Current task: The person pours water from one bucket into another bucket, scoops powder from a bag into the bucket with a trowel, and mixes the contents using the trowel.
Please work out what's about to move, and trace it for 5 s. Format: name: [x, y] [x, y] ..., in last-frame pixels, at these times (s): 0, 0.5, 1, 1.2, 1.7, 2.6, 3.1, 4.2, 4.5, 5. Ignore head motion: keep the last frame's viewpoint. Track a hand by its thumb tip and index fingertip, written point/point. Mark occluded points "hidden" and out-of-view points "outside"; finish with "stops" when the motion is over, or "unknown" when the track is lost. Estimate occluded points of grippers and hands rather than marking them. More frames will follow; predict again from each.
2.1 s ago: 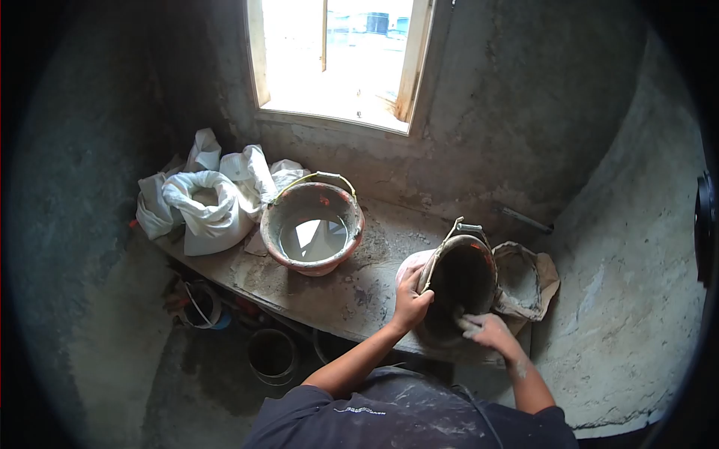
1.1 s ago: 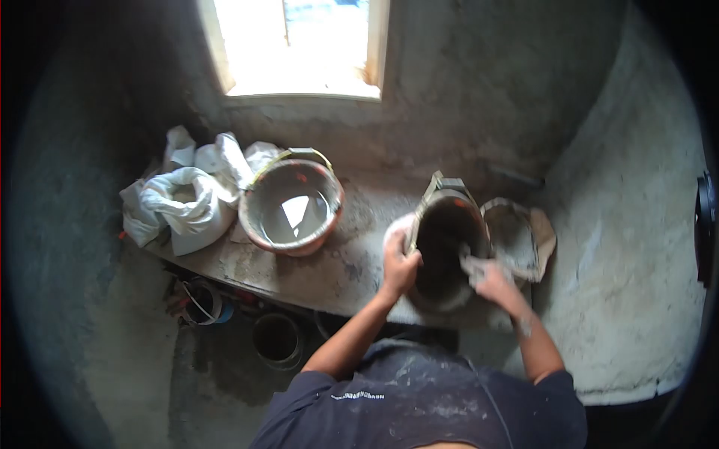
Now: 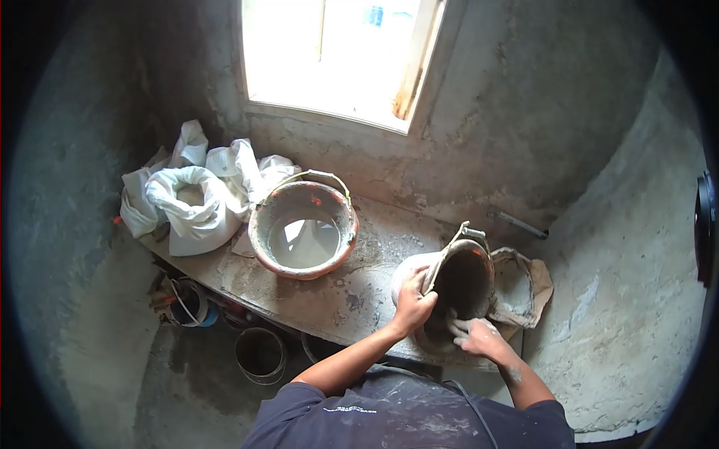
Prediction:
trowel with wooden handle: [452, 321] [467, 302] [450, 330] [466, 318] [446, 337] [446, 327] [465, 303] [445, 316] [466, 294] [448, 318]
left hand: [430, 293]/[430, 270] [433, 298]/[434, 272] [439, 304]/[441, 276] [440, 307]/[442, 279] [441, 307]/[443, 280] [438, 298]/[438, 274] [429, 295]/[430, 271] [413, 294]/[418, 270] [413, 299]/[419, 275] [408, 298]/[414, 271]
right hand: [457, 341]/[457, 323] [468, 325]/[469, 307] [455, 351]/[456, 331] [467, 335]/[472, 319] [449, 353]/[448, 335] [452, 348]/[451, 329] [465, 324]/[468, 307] [453, 340]/[446, 327] [467, 320]/[466, 314] [450, 339]/[451, 336]

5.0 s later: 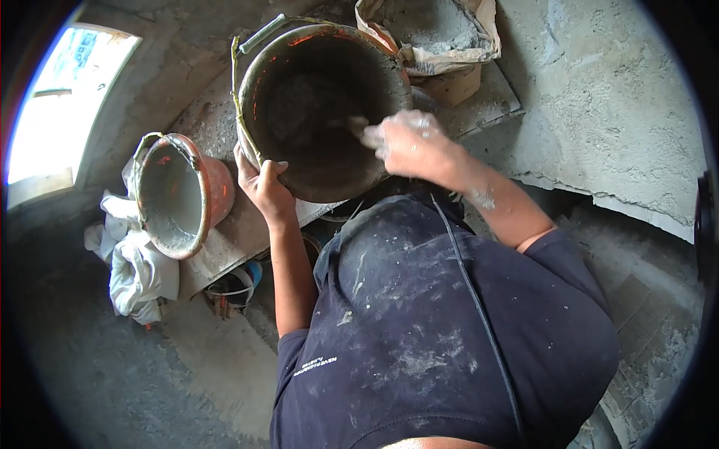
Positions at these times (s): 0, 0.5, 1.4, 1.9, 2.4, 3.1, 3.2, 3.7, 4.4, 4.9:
orange cement-stained bucket: [324, 112] [320, 111] [333, 111] [343, 114] [338, 113] [331, 109] [332, 109] [329, 107] [331, 109] [330, 114]
trowel with wooden handle: [357, 127] [341, 144] [346, 123] [357, 81] [367, 58] [357, 74] [353, 72] [368, 111] [358, 118] [362, 143]
left hand: [277, 164]/[258, 129] [276, 161]/[256, 129] [291, 166]/[267, 131] [314, 169]/[281, 139] [308, 165]/[276, 138] [302, 167]/[273, 140] [301, 166]/[273, 139] [304, 164]/[272, 138] [309, 152]/[279, 133] [304, 156]/[274, 136]
right hand: [383, 149]/[382, 143] [366, 171]/[360, 162] [370, 130]/[372, 121] [418, 63]/[419, 84] [417, 53]/[417, 68] [403, 82]/[401, 93] [396, 82]/[395, 94] [400, 96]/[397, 106] [382, 70]/[386, 85] [390, 120]/[392, 133]

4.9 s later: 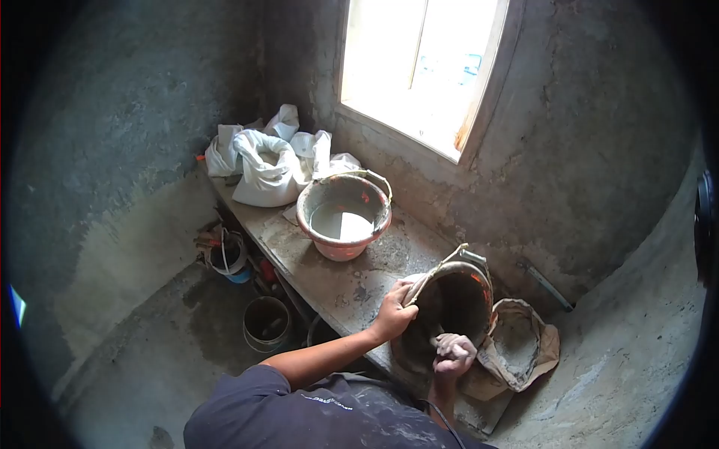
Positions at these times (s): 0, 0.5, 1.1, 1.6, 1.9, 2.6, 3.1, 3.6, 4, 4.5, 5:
trowel with wooden handle: [436, 340] [466, 320] [467, 335] [452, 336] [482, 326] [473, 326] [448, 337] [459, 324] [458, 323] [446, 321] [484, 308]
right hand: [457, 348]/[448, 353] [489, 328]/[482, 334] [481, 346]/[473, 351] [462, 360]/[456, 364] [477, 344]/[471, 348] [481, 343]/[473, 349] [448, 369]/[446, 371] [444, 346]/[442, 348] [469, 336]/[460, 340] [437, 342]/[434, 345] [481, 329]/[476, 332]

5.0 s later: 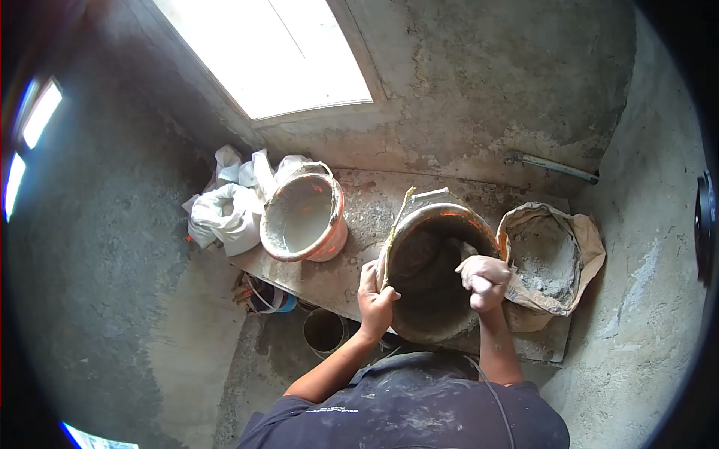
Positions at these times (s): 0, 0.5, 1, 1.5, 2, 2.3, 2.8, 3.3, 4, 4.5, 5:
trowel with wooden handle: [467, 253] [445, 288] [435, 300] [474, 264] [451, 277] [460, 263] [455, 282] [431, 308] [443, 298] [473, 290] [469, 294]
right hand: [473, 280]/[471, 285] [466, 299]/[460, 305] [432, 338]/[437, 339] [479, 296]/[479, 300] [472, 286]/[466, 295] [463, 290]/[463, 296] [474, 295]/[468, 302] [446, 340]/[449, 343] [450, 324]/[448, 326] [507, 332]/[502, 330] [489, 342]/[488, 338]

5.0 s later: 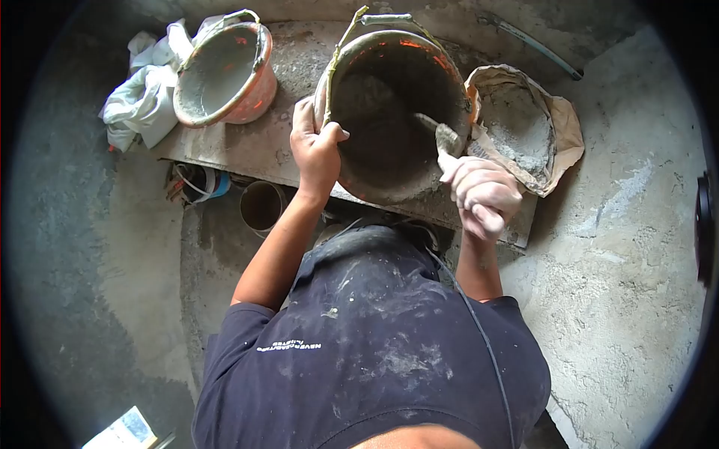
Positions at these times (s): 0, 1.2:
trowel with wooden handle: [446, 140] [548, 144]
right hand: [475, 209]/[471, 203] [624, 187]/[605, 180]

